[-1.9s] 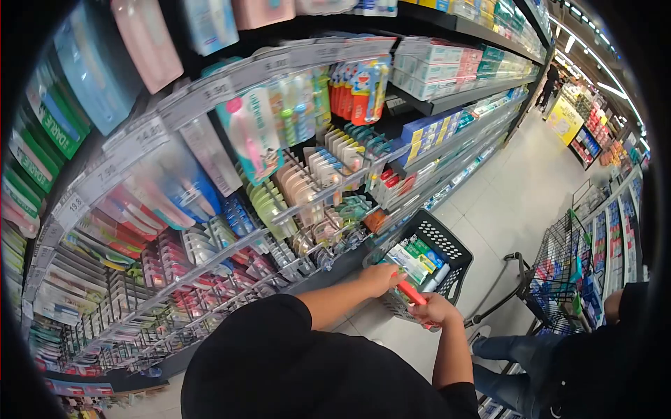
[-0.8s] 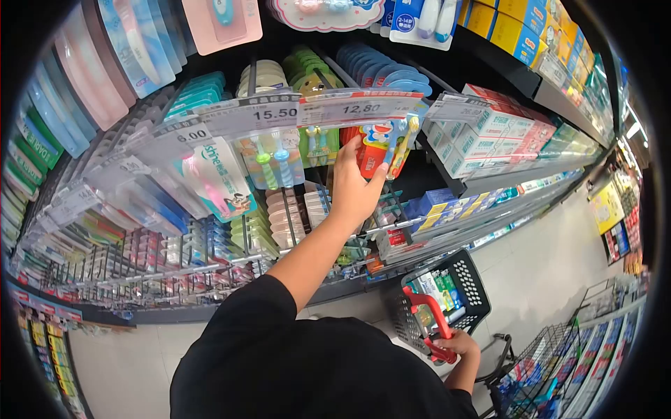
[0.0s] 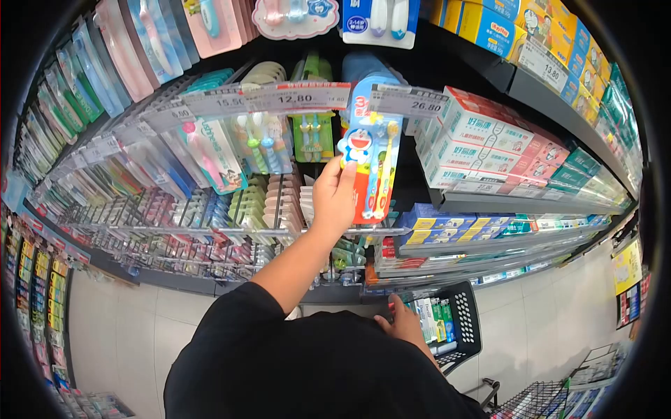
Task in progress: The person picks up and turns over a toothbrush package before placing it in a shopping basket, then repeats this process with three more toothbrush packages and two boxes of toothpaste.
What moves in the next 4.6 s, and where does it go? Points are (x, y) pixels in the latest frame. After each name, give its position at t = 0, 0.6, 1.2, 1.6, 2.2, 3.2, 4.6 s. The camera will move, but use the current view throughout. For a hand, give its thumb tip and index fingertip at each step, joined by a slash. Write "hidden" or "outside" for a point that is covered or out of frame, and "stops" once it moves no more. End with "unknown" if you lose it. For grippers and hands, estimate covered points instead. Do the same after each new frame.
black shopping basket with red handle: (442, 323) (433, 320) (428, 315) (425, 310) (419, 312) (414, 307) (421, 311)
blue and red Doraemon toothbrush pack: (372, 152) (376, 162) (385, 223) (363, 219) (304, 204) (361, 157) (362, 136)
left hand: (351, 162)/(359, 158) (349, 176)/(356, 173) (354, 222)/(358, 221) (331, 220)/(343, 220) (304, 215)/(315, 234) (339, 166)/(335, 158) (278, 169)/(239, 146)

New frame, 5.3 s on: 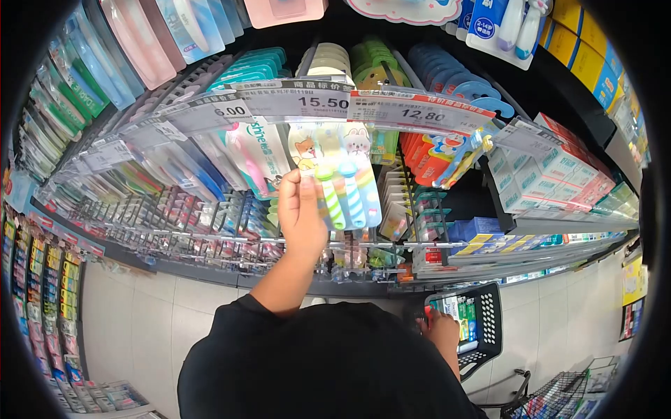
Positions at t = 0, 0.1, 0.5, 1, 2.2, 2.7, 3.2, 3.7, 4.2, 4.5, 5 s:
green and blue striped toothbrush twin pack: (335, 173) (331, 182) (338, 201) (376, 223) (336, 189) (329, 177) (319, 168) (321, 147) (322, 140) stops
left hand: (305, 179)/(312, 171) (296, 183)/(306, 176) (298, 220)/(306, 216) (337, 236)/(344, 234) (290, 203)/(302, 197) (285, 180)/(294, 171) (282, 170)/(290, 169) (306, 170)/(292, 156) (349, 227)/(343, 212) (363, 228)/(360, 223) (280, 192)/(230, 179)

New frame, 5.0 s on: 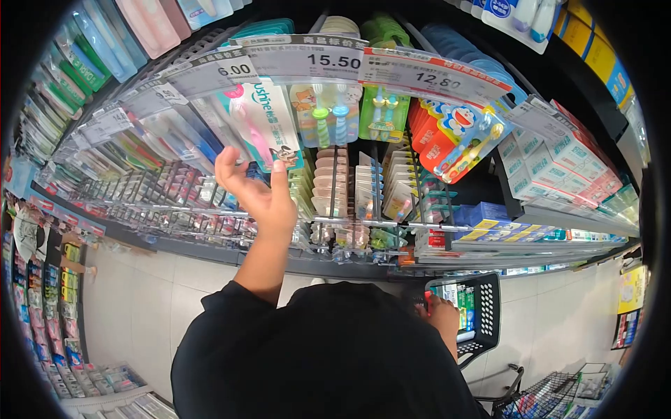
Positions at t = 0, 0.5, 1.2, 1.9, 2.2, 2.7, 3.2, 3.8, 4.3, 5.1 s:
Ushine pink toothbrush pack: (262, 126) (255, 125) (252, 132) (253, 141) (263, 140) (257, 150) (329, 165) (302, 179) (277, 154) (245, 150)
left hand: (283, 163)/(230, 149) (302, 153)/(227, 140) (294, 168)/(229, 146) (293, 184)/(230, 156) (297, 185)/(234, 154) (292, 188)/(227, 158) (349, 232)/(296, 180) (268, 240)/(330, 182) (317, 222)/(267, 168) (291, 198)/(225, 170)

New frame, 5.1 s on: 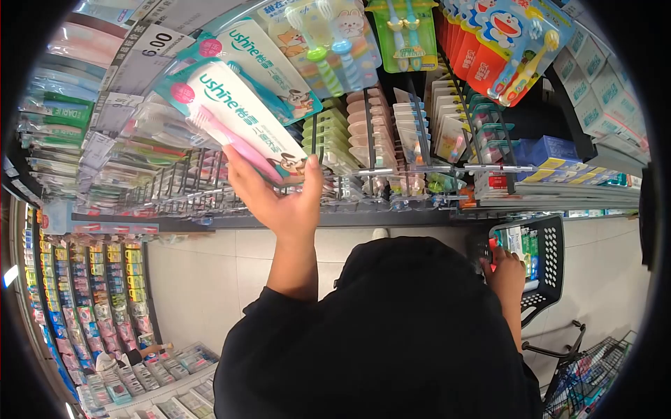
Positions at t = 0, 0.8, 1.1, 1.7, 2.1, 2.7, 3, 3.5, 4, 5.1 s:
black shopping basket with red handle: (526, 262) (523, 259) (525, 258) (527, 256) (526, 256) (530, 258) (529, 252) (521, 254) (509, 249) (544, 288)
Ushine pink toothbrush pack: (233, 120) (229, 119) (226, 118) (218, 122) (236, 109) (257, 81) stops
left hand: (313, 158)/(227, 147) (308, 152)/(221, 141) (299, 149)/(221, 137) (291, 149)/(213, 140) (299, 145)/(230, 131) (363, 219)/(319, 139) (261, 380)/(512, 408) (246, 339)/outside (189, 273)/(313, 391) (508, 291)/(512, 289)
right hand: (485, 263)/(499, 249) (486, 263)/(499, 247) (487, 259)/(501, 245) (488, 258)/(500, 244) (489, 257)/(499, 244) (486, 261)/(502, 245) (487, 262)/(499, 250) (485, 261)/(497, 253) (496, 255)/(504, 250) (503, 310)/(511, 304)

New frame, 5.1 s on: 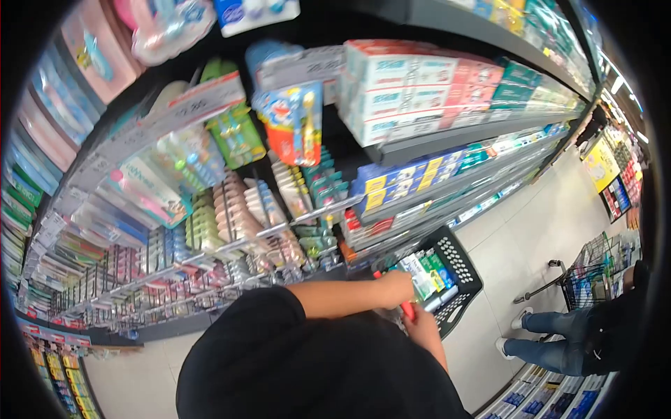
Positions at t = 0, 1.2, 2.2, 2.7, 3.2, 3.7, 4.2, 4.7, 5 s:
black shopping basket with red handle: (432, 281) (507, 229) (527, 184) (549, 185) (547, 183) (536, 181) (559, 162) stops
teal and orange toothpaste box: hidden (477, 155) (477, 155) (477, 155) (477, 155) (481, 154) (490, 149) (519, 192) (522, 175)
left hand: (397, 300)/(401, 297) (451, 269)/(455, 263) (499, 235)/(498, 231) (516, 226)/(515, 223) (511, 204)/(512, 189) (490, 143)/(481, 133) (505, 154)/(498, 138) (528, 190)/(518, 175) (520, 171)/(507, 152)
right hand: (402, 316)/(409, 309) (458, 270)/(463, 264) (504, 236)/(507, 233) (523, 225)/(525, 223) (534, 217)/(536, 217) (534, 214)/(532, 216) (535, 187)/(534, 176) (540, 182)/(530, 177) (548, 167)/(537, 170)

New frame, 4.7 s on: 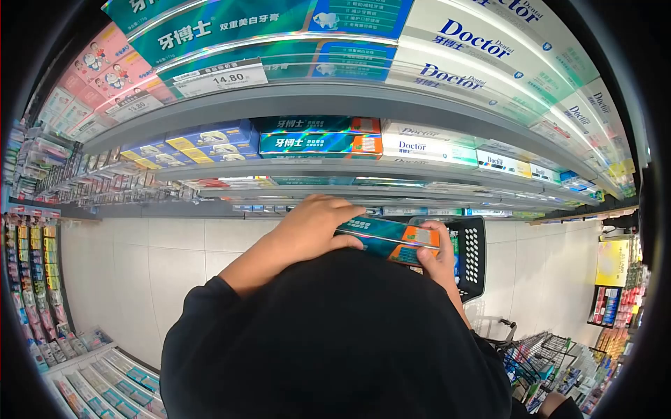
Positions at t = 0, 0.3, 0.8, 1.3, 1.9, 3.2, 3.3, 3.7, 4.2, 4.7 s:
teal and orange toothpaste box: (375, 237) (398, 215) (400, 214) (393, 217) (394, 220) (389, 206) (389, 206) (370, 233) (346, 135) (329, 136)
left hand: (358, 250)/(362, 209) (343, 205)/(337, 156) (347, 208)/(336, 160) (337, 215)/(338, 175) (333, 203)/(329, 197) (337, 163)/(341, 180) (339, 167)/(341, 184) (354, 244)/(362, 220) (339, 147)/(337, 104) (329, 135)/(316, 97)
right hand: (418, 251)/(421, 226) (474, 235)/(453, 224) (477, 236)/(459, 211) (455, 245)/(453, 221) (451, 242)/(471, 232) (465, 208)/(440, 208) (460, 210)/(440, 207) (410, 249)/(418, 209) (403, 242)/(412, 220) (409, 250)/(417, 232)

